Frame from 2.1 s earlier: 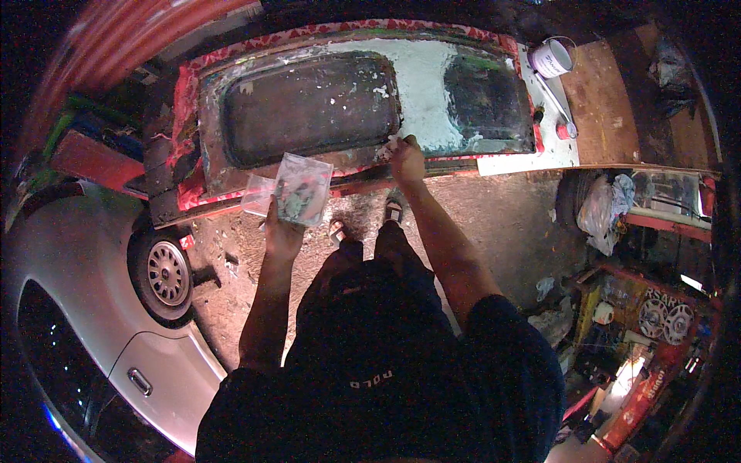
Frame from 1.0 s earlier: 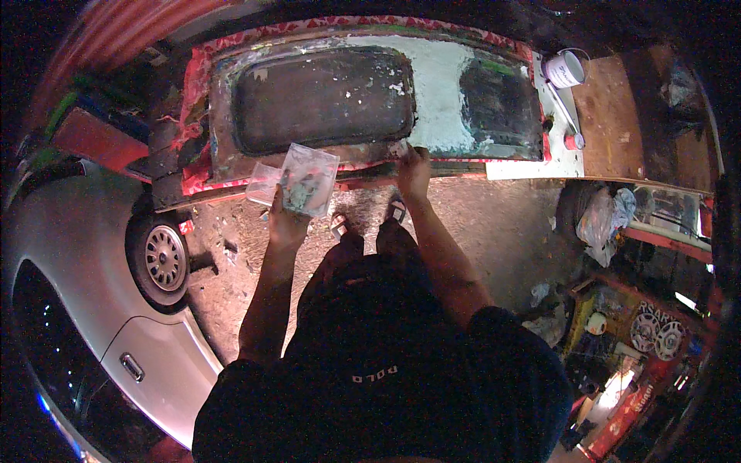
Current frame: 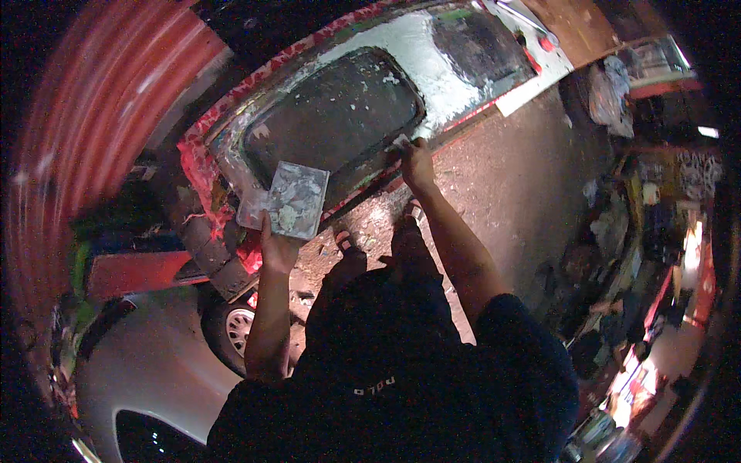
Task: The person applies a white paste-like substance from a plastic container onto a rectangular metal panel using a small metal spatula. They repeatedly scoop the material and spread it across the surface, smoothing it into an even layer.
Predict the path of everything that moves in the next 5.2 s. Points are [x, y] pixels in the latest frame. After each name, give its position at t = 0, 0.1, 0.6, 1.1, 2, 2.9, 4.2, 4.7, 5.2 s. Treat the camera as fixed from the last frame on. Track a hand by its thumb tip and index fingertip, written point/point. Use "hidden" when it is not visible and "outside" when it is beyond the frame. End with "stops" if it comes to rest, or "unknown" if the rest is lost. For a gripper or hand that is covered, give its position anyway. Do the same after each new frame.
clear plastic tray of paste: [296, 200] [298, 203] [310, 192] [319, 186] [329, 181] [311, 184] [300, 200] [304, 193] [310, 191]
small flat spatula: [402, 144] [395, 148] [423, 137] [407, 148] [404, 147] [409, 144] [401, 166] [399, 155] [371, 174]
left hand: [265, 213]/[284, 200] [266, 212]/[285, 199] [276, 196]/[296, 187] [285, 191]/[305, 184] [295, 182]/[317, 176] [278, 190]/[299, 179] [267, 207]/[289, 198] [270, 199]/[292, 189] [275, 198]/[297, 189]
right hand: [405, 149]/[397, 151] [400, 153]/[396, 151] [425, 143]/[423, 136] [411, 155]/[405, 147] [406, 155]/[403, 149] [411, 153]/[412, 139] [400, 178]/[402, 166] [403, 152]/[400, 151] [373, 184]/[376, 173]

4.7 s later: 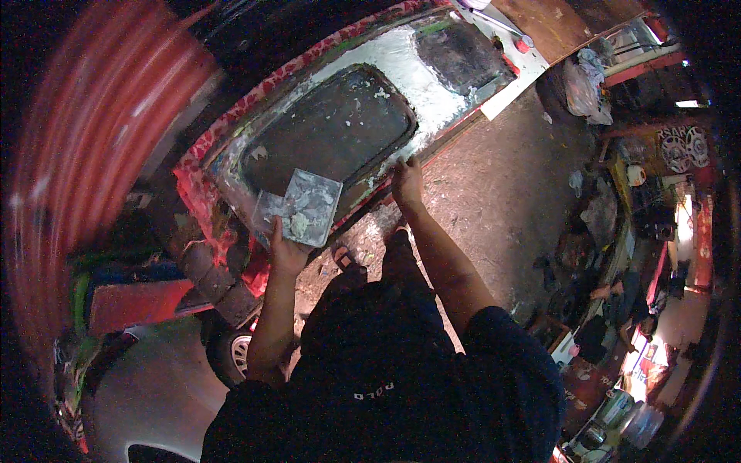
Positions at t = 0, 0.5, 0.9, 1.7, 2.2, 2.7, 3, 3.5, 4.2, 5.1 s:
clear plastic tray of paste: [309, 208] [315, 205] [313, 206] [335, 195] [356, 199] [364, 195] [365, 197] [372, 185] [406, 161] [407, 157]
small flat spatula: [397, 164] [372, 185] [411, 150] [429, 135] [424, 151] [428, 136] [418, 144] [454, 140] [430, 154] [412, 171]
left hand: [276, 216]/[296, 205] [281, 215]/[301, 204] [276, 218]/[297, 205] [301, 204]/[320, 195] [324, 212]/[340, 201] [334, 213]/[347, 199] [338, 217]/[347, 200] [342, 207]/[355, 184] [373, 176]/[385, 155] [364, 167]/[387, 146]
right hand: [401, 162]/[398, 161] [374, 195]/[376, 184] [413, 158]/[411, 150] [431, 149]/[427, 131] [429, 164]/[423, 152] [436, 144]/[429, 132] [425, 150]/[419, 142] [464, 143]/[460, 141] [444, 148]/[434, 140] [421, 168]/[407, 159]

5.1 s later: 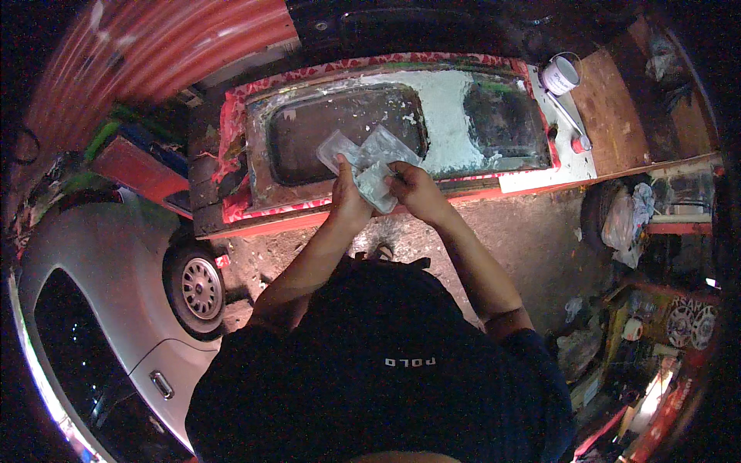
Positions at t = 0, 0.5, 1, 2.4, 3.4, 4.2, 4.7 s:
clear plastic tray of paste: [381, 168] [385, 174] [359, 163] [333, 192] [317, 195] [320, 200] [321, 207]
small flat spatula: [380, 182] [379, 183] [446, 178] [411, 172] [421, 185] [394, 188] [405, 183]
left hand: [337, 155]/[373, 153] [342, 156]/[373, 154] [313, 161]/[344, 149] [293, 191]/[319, 180] [276, 192]/[306, 184] [281, 196]/[308, 188] [282, 207]/[307, 193]
right hand: [387, 181]/[383, 171] [388, 186]/[381, 179] [444, 161]/[442, 162] [415, 179]/[416, 169] [424, 183]/[423, 183] [405, 194]/[395, 182] [418, 191]/[409, 178]

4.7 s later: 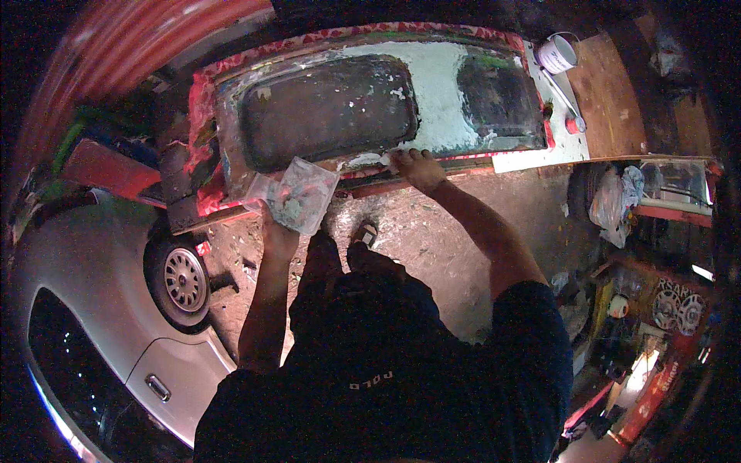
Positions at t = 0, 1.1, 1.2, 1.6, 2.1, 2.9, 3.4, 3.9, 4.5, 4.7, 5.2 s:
clear plastic tray of paste: [302, 196] [312, 186] [314, 185] [313, 180] [317, 180] [317, 184] [317, 184] [322, 185] [318, 183] [318, 185] [313, 186]
small flat spatula: [391, 162] [398, 148] [395, 150] [410, 149] [401, 152] [406, 159] [398, 154] [417, 152] [403, 173] [405, 149] [408, 178]
left hand: [259, 200]/[286, 181] [271, 190]/[300, 175] [271, 189]/[300, 175] [271, 184]/[302, 170] [274, 182]/[304, 167] [275, 183]/[304, 171] [275, 183]/[306, 170] [280, 185]/[309, 172] [275, 186]/[306, 172] stops
right hand: [406, 170]/[396, 157] [398, 150]/[397, 142] [397, 154]/[396, 148] [416, 151]/[415, 137] [408, 156]/[411, 143] [409, 166]/[410, 159] [404, 166]/[401, 155] [421, 159]/[417, 149] [413, 181]/[406, 169] [415, 163]/[410, 149] [420, 183]/[413, 170]

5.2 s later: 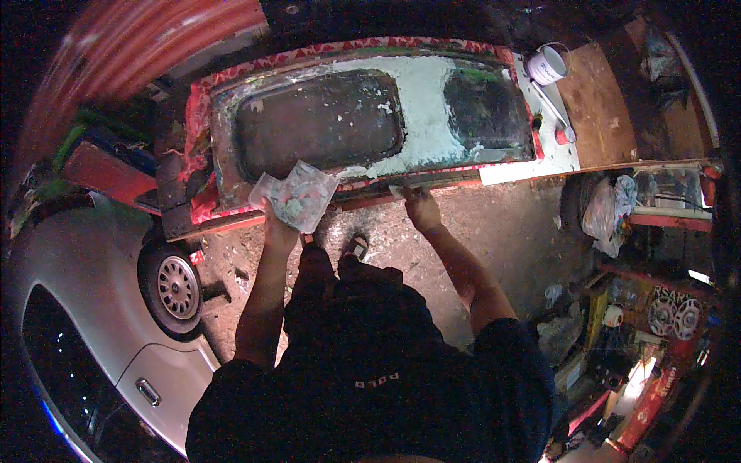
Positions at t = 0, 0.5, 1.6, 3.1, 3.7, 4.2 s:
clear plastic tray of paste: [302, 197] [304, 190] [294, 190] [297, 195] [293, 189] [278, 180]
small flat spatula: [397, 191] [400, 177] [393, 164] [400, 204] [393, 163] [383, 171]
left hand: [264, 198]/[294, 183] [264, 191]/[292, 178] [253, 193]/[280, 178] [255, 196]/[286, 182] [250, 190]/[278, 176] [240, 170]/[269, 166]
right hand: [409, 197]/[402, 183] [410, 183]/[403, 172] [407, 175]/[400, 162] [408, 210]/[402, 202] [404, 169]/[403, 159] [391, 172]/[393, 167]

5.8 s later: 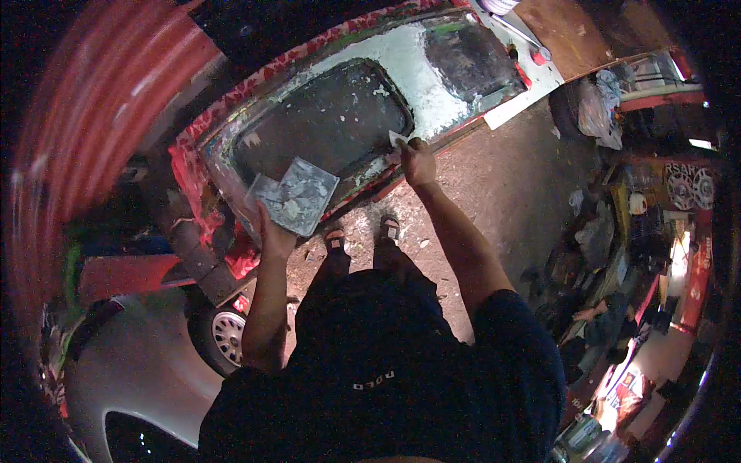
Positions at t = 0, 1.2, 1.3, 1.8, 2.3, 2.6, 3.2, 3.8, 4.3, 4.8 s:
clear plastic tray of paste: [301, 197] [335, 206] [332, 207] [333, 208] [319, 220] [308, 224] [320, 217] [332, 209] [371, 167] [405, 142]
small flat spatula: [397, 140] [394, 162] [403, 157] [393, 146] [379, 158] [368, 162] [412, 144] [400, 146] [406, 138] [428, 131]
left hand: [257, 202]/[283, 187] [291, 225]/[316, 197] [289, 227]/[314, 198] [294, 232]/[316, 201] [283, 245]/[304, 217] [268, 244]/[290, 217] unknown
right hand: [401, 150]/[400, 141] [402, 170]/[395, 158] [408, 165]/[406, 155] [398, 150]/[398, 139] [386, 161]/[386, 153] [367, 177]/[370, 169] [416, 147]/[417, 143] [412, 143]/[409, 149] [427, 149]/[418, 137] [450, 137]/[440, 128]

